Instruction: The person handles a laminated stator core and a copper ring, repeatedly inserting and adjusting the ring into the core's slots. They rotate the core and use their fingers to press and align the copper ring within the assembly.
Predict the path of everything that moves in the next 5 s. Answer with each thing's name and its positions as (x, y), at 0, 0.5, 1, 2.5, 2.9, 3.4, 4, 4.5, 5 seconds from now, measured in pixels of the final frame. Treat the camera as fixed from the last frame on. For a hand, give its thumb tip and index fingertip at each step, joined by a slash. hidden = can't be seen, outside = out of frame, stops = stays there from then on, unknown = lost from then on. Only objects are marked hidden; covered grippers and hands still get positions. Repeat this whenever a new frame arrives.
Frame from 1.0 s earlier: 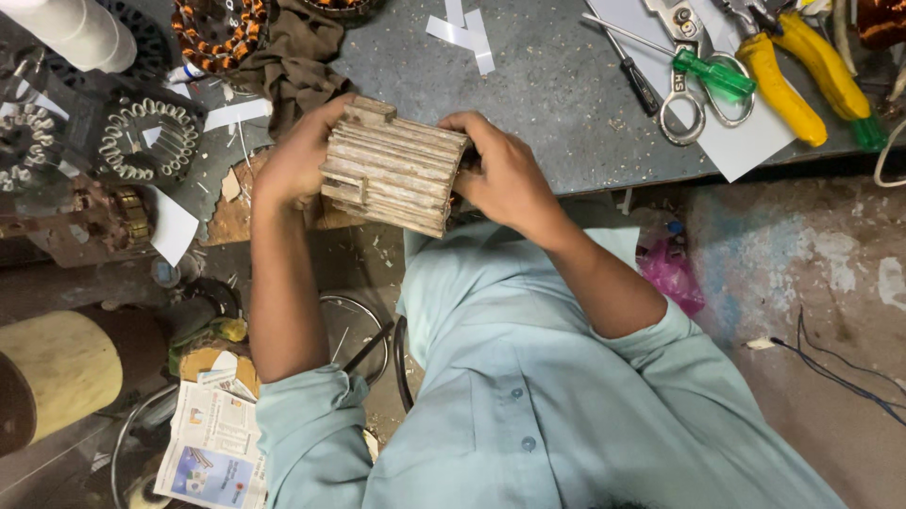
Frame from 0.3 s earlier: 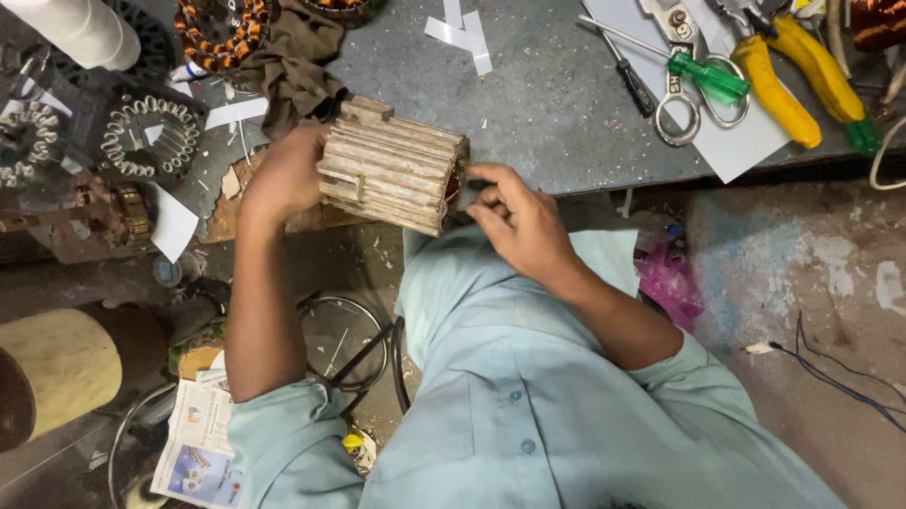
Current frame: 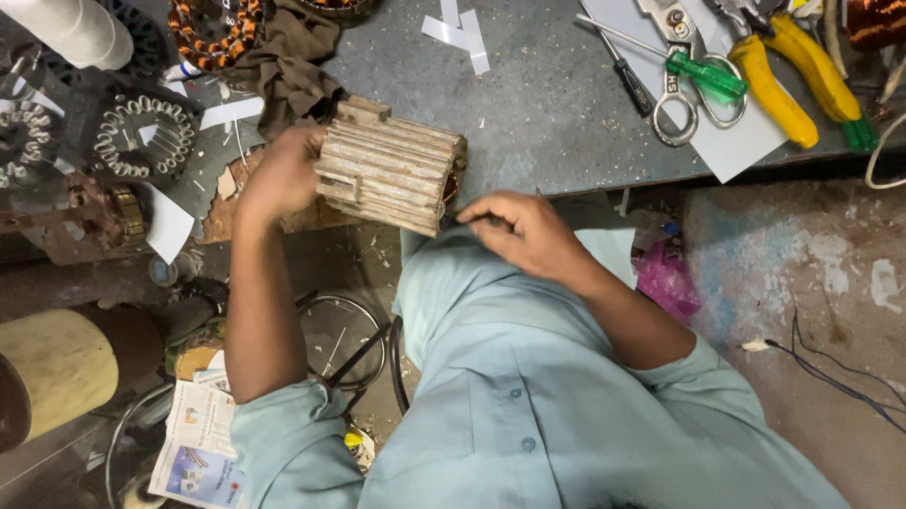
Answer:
ribbed metal stator core: (389, 168) (392, 168) (391, 163) (419, 125) (418, 129) (402, 139) (404, 139) (421, 127) (410, 129)
left hand: (338, 170)/(351, 148) (349, 167)/(357, 154) (310, 138)/(300, 116) (390, 135)/(346, 101) (458, 208)/(453, 196) (444, 205)/(437, 200) (440, 208)/(436, 212) (445, 211)/(390, 184) (441, 194)/(413, 179)
right hand: (478, 230)/(466, 220) (572, 284)/(555, 280) (547, 170)/(526, 142) (458, 190)/(460, 177) (467, 190)/(472, 160) (455, 197)/(448, 180) (449, 203)/(453, 184) (478, 180)/(487, 104) (451, 166)/(459, 96)

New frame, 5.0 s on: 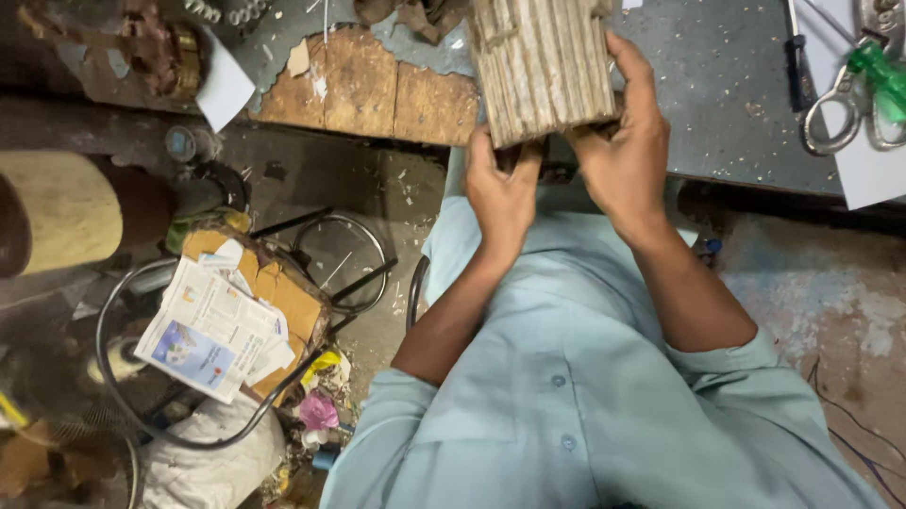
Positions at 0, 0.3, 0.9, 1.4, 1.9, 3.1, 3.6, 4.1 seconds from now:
left hand: (531, 142)/(504, 117) (524, 137)/(478, 98) (501, 153)/(479, 125) (509, 186)/(520, 179) (450, 309)/(456, 302) (535, 208)/(536, 217) (484, 186)/(486, 176) (489, 179)/(490, 166)
right hand: (560, 113)/(610, 33) (564, 113)/(613, 30) (565, 178)/(615, 129) (520, 257)/(518, 247) (483, 298)/(472, 272) (527, 274)/(521, 256) (516, 186)/(513, 171) (520, 182)/(518, 164)

